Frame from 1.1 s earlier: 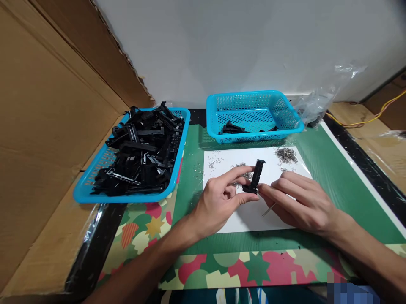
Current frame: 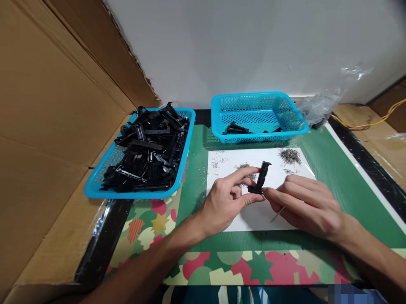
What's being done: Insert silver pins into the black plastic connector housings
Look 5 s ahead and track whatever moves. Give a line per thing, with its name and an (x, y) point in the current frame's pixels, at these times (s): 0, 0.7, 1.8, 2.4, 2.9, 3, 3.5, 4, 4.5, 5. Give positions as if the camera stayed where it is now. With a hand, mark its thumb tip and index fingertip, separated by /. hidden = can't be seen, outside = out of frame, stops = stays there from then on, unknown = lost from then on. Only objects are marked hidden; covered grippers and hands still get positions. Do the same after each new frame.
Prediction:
black plastic connector housing: (261, 179) (261, 180) (266, 181) (263, 183) (267, 194) (267, 193) (262, 197) (261, 197) (253, 156) (239, 129)
thin metal pin tool: (277, 215) (285, 219) (289, 207) (272, 190) (304, 160) (293, 164) (275, 176) (270, 183) (270, 179) (270, 175)
left hand: (266, 199)/(259, 173) (268, 201)/(260, 172) (264, 190)/(268, 178) (256, 194)/(259, 186) (259, 202)/(261, 198) (260, 202)/(259, 199) (261, 203)/(256, 204) (261, 202)/(253, 206) (244, 164)/(247, 156) (228, 127)/(231, 127)
right hand: (274, 197)/(264, 195) (276, 197)/(266, 197) (280, 188)/(269, 190) (277, 183)/(265, 182) (290, 163)/(283, 172) (281, 169)/(279, 183) (265, 186)/(267, 196) (262, 190)/(263, 199) (313, 145)/(308, 158) (269, 174)/(265, 175)

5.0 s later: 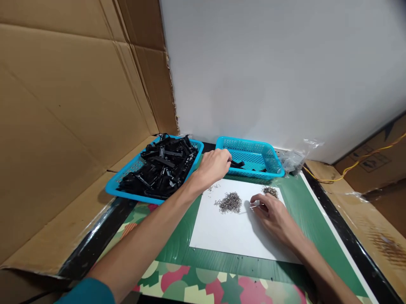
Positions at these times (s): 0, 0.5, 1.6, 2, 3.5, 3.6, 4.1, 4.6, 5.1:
black plastic connector housing: hidden hidden (250, 213) (251, 217) (246, 208) (246, 210) (239, 213) (244, 200) (244, 205)
thin metal pin tool: (255, 205) hidden hidden hidden (283, 208) (279, 209) (278, 217) (277, 216) hidden
left hand: (228, 161)/(231, 161) (174, 164)/(174, 160) (250, 219)/(247, 216) (249, 223)/(247, 221) (252, 219)/(255, 213) (253, 221)/(255, 216) (257, 223)/(254, 223) (249, 210)/(251, 207) (252, 214)/(247, 223)
right hand: (254, 204)/(251, 205) (276, 190)/(271, 183) (278, 211)/(275, 212) (274, 212)/(275, 212) (258, 214)/(256, 211) (256, 216)/(253, 212) (253, 217)/(249, 210) (254, 216)/(250, 211) (253, 215)/(250, 205)

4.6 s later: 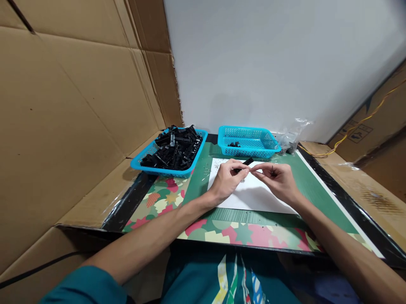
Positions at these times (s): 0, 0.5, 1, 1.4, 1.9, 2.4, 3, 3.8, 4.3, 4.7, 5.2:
black plastic connector housing: (244, 165) (245, 167) (244, 167) (248, 172) (253, 185) (252, 184) (252, 181) (252, 184) (254, 183) (255, 182) (231, 150)
left hand: (249, 171)/(251, 170) (252, 171)/(248, 182) (249, 170)/(249, 177) (249, 175)/(252, 168) (260, 193)/(258, 183) (260, 193)/(256, 192) (260, 191)/(257, 190) (260, 190)/(259, 184) (260, 192)/(259, 186) (258, 190)/(259, 183) (242, 160)/(243, 160)
right hand: (253, 172)/(250, 173) (252, 173)/(250, 167) (250, 173)/(251, 176) (255, 175)/(261, 178) (261, 183)/(265, 185) (259, 181)/(263, 184) (257, 180)/(260, 185) (263, 163)/(265, 174) (260, 167)/(267, 180) (258, 168)/(265, 181) (252, 168)/(257, 178)

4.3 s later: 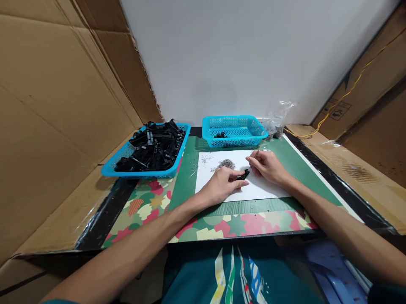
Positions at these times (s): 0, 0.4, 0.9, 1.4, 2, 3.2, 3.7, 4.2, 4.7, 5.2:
black plastic connector housing: (243, 175) (243, 173) (214, 144) (216, 147) (216, 148) (217, 152) (217, 152) (218, 153) (222, 155) (225, 157)
left hand: (249, 183)/(248, 177) (247, 181)/(248, 174) (227, 153)/(229, 152) (225, 155)/(229, 157) (224, 155)/(228, 157) (225, 158)/(230, 160) (226, 158)/(230, 161) (226, 159)/(231, 162) (233, 165)/(234, 164) (236, 167)/(235, 167)
right hand: (247, 157)/(256, 169) (245, 158)/(254, 170) (239, 160)/(245, 169) (236, 171)/(236, 173) (236, 169)/(237, 173) (235, 171)/(237, 173) (237, 167)/(237, 171) (237, 162)/(240, 167) (233, 165)/(237, 169) (233, 164)/(238, 168)

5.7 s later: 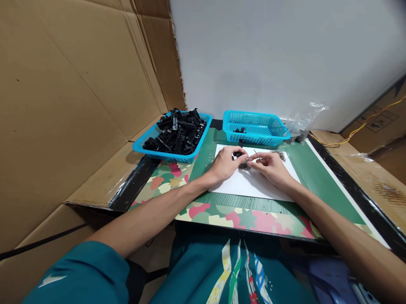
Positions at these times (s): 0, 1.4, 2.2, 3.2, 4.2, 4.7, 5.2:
black plastic connector housing: (240, 148) (243, 149) (249, 151) (255, 149) (253, 153) stops
thin metal pin tool: (256, 154) (264, 153) hidden hidden (264, 171) stops
left hand: (248, 155)/(248, 159) (253, 157)/(252, 161) (259, 154)/(256, 159) (257, 160)/(256, 143) (254, 164)/(254, 157) stops
right hand: (246, 163)/(247, 164) (252, 156)/(253, 160) (257, 155)/(255, 154) (260, 157)/(258, 156) (262, 162)/(253, 167) stops

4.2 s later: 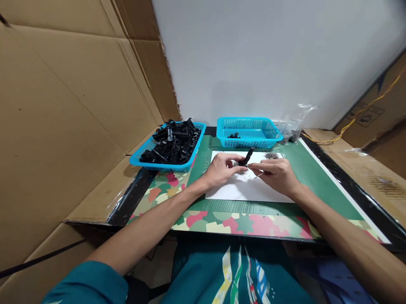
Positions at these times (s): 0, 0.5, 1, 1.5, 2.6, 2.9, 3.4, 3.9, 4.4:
black plastic connector housing: (247, 158) (248, 160) (248, 160) (253, 160) (254, 175) (259, 180) (257, 180) (258, 181) (254, 182)
thin metal pin tool: (259, 175) (258, 176) (259, 176) (263, 174) (258, 166) (259, 173) (260, 166) (258, 166) (256, 165)
left hand: (248, 168)/(248, 162) (247, 169)/(249, 163) (247, 170)/(248, 163) (250, 169)/(251, 175) (249, 179)/(248, 175) (253, 184)/(252, 180) (252, 185)/(251, 181) (252, 185)/(251, 182) (252, 188)/(249, 184)
right hand: (256, 166)/(248, 171) (255, 168)/(249, 174) (254, 169)/(246, 173) (257, 166)/(248, 171) (260, 168)/(255, 170) (259, 167)/(261, 170) (257, 157)/(260, 163) (260, 166)/(259, 167) (252, 181)/(256, 177)

